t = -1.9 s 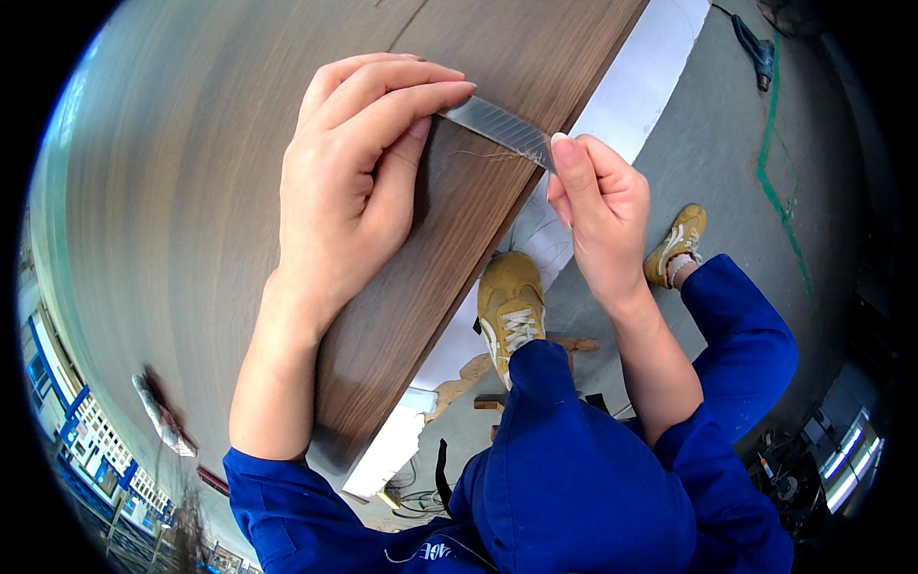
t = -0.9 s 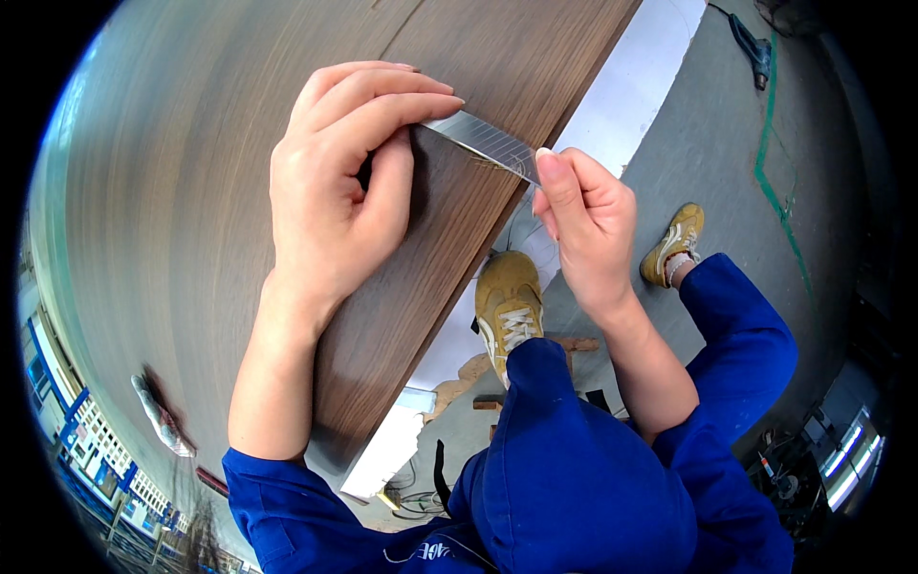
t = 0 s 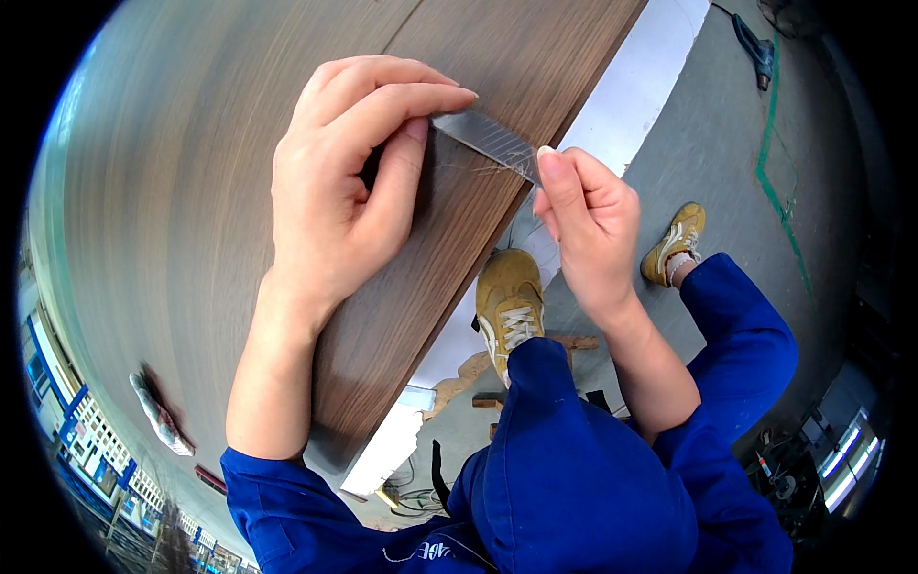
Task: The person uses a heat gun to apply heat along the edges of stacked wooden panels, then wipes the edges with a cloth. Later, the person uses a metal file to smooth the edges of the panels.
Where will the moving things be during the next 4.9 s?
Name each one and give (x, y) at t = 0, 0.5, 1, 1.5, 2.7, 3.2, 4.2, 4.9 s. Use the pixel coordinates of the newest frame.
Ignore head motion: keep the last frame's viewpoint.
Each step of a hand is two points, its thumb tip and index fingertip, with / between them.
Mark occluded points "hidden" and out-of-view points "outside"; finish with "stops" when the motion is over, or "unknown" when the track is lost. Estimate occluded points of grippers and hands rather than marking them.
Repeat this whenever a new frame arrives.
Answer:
metal snap-off blade: (491, 141) (486, 151) (488, 146) (488, 149) (478, 163) (472, 170) (464, 178) (458, 205)
left hand: (399, 121)/(450, 104) (408, 121)/(443, 114) (406, 121)/(442, 113) (408, 122)/(443, 114) (401, 131)/(436, 128) (409, 131)/(438, 123) (420, 118)/(438, 108) (420, 120)/(444, 114)
right hand: (542, 155)/(537, 211) (536, 164)/(533, 217) (539, 160)/(535, 213) (538, 161)/(536, 211) (532, 176)/(529, 228) (527, 184)/(525, 231) (518, 193)/(517, 235) (506, 216)/(510, 259)

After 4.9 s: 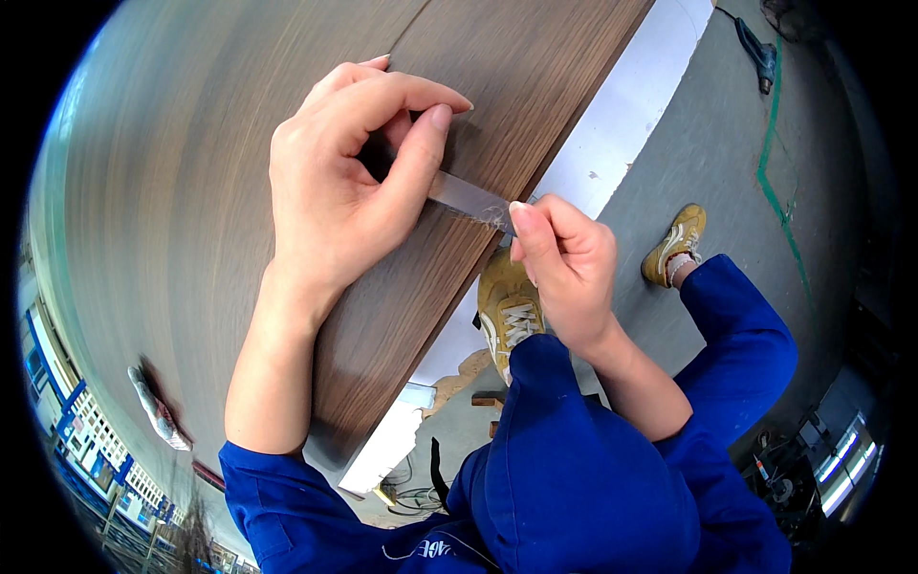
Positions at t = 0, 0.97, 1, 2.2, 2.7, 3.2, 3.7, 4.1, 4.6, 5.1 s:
metal snap-off blade: (463, 198) (451, 210) (451, 212) (437, 224) (429, 244) (417, 263) (409, 283) (394, 308) (408, 281) (404, 273)
left hand: (428, 113)/(452, 108) (428, 108)/(450, 107) (427, 109)/(452, 107) (363, 196)/(393, 171) (363, 195)/(391, 175) (352, 204)/(379, 186) (344, 217)/(371, 196) (339, 232)/(365, 210) (328, 285)/(329, 245) (335, 282)/(344, 250)
right hand: (510, 211)/(513, 253) (500, 225)/(503, 262) (497, 227)/(502, 263) (488, 234)/(499, 272) (480, 257)/(491, 292) (470, 272)/(484, 306) (457, 292)/(474, 318) (447, 308)/(463, 332) (468, 291)/(473, 327) (466, 282)/(469, 316)

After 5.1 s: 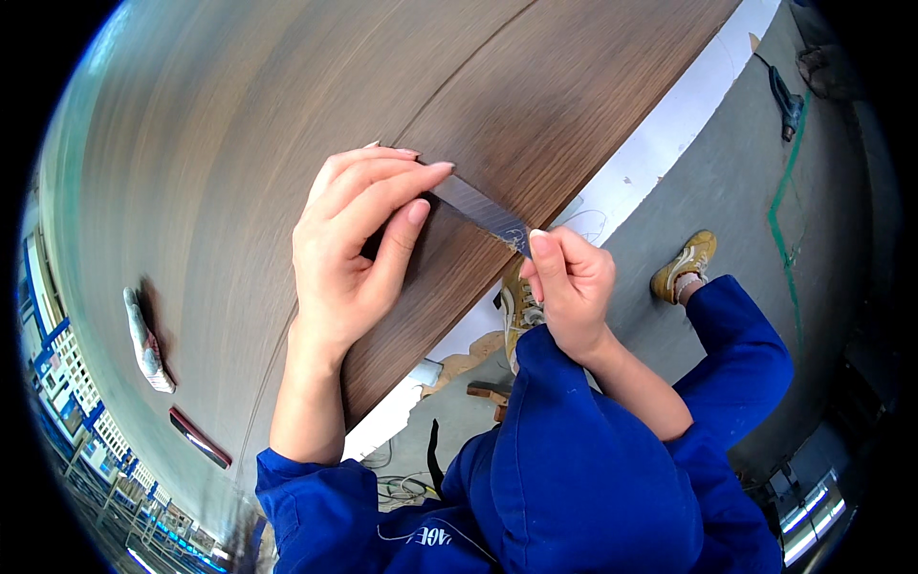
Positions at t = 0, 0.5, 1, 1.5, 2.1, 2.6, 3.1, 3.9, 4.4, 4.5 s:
metal snap-off blade: (482, 211) (459, 241) (450, 252) (439, 269) (431, 288) (435, 275) (424, 296) (688, 177) (784, 212) (782, 210)
left hand: (419, 201)/(436, 172) (416, 195)/(422, 196) (412, 195)/(407, 213) (414, 194)/(396, 222) (418, 199)/(397, 225) (409, 195)/(394, 226) (407, 194)/(397, 233) (500, 343)/(492, 262) (555, 188)/(588, 105) (580, 165)/(622, 96)
right hand: (532, 234)/(524, 271) (507, 259)/(511, 292) (488, 275)/(495, 302) (481, 286)/(491, 315) (470, 299)/(482, 327) (478, 292)/(485, 323) (464, 307)/(477, 332) (712, 227)/(675, 260) (802, 254)/(779, 273) (799, 252)/(776, 271)

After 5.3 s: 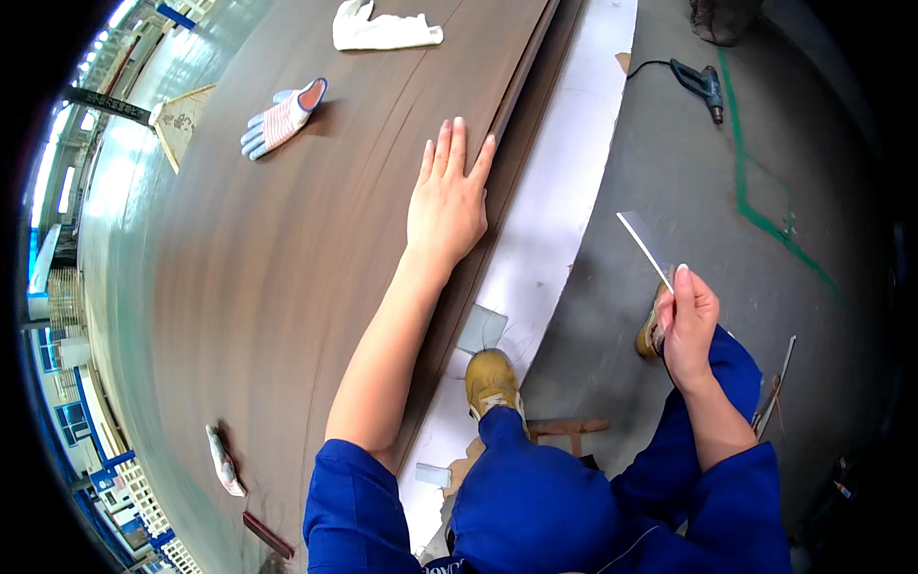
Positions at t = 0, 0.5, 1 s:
metal snap-off blade: (647, 248) (682, 239) (670, 234)
left hand: (474, 183)/(481, 132) (523, 163)/(545, 142) (666, 263)/(666, 247)
right hand: (684, 268)/(665, 307) (717, 265)/(693, 301) (695, 257)/(667, 283)

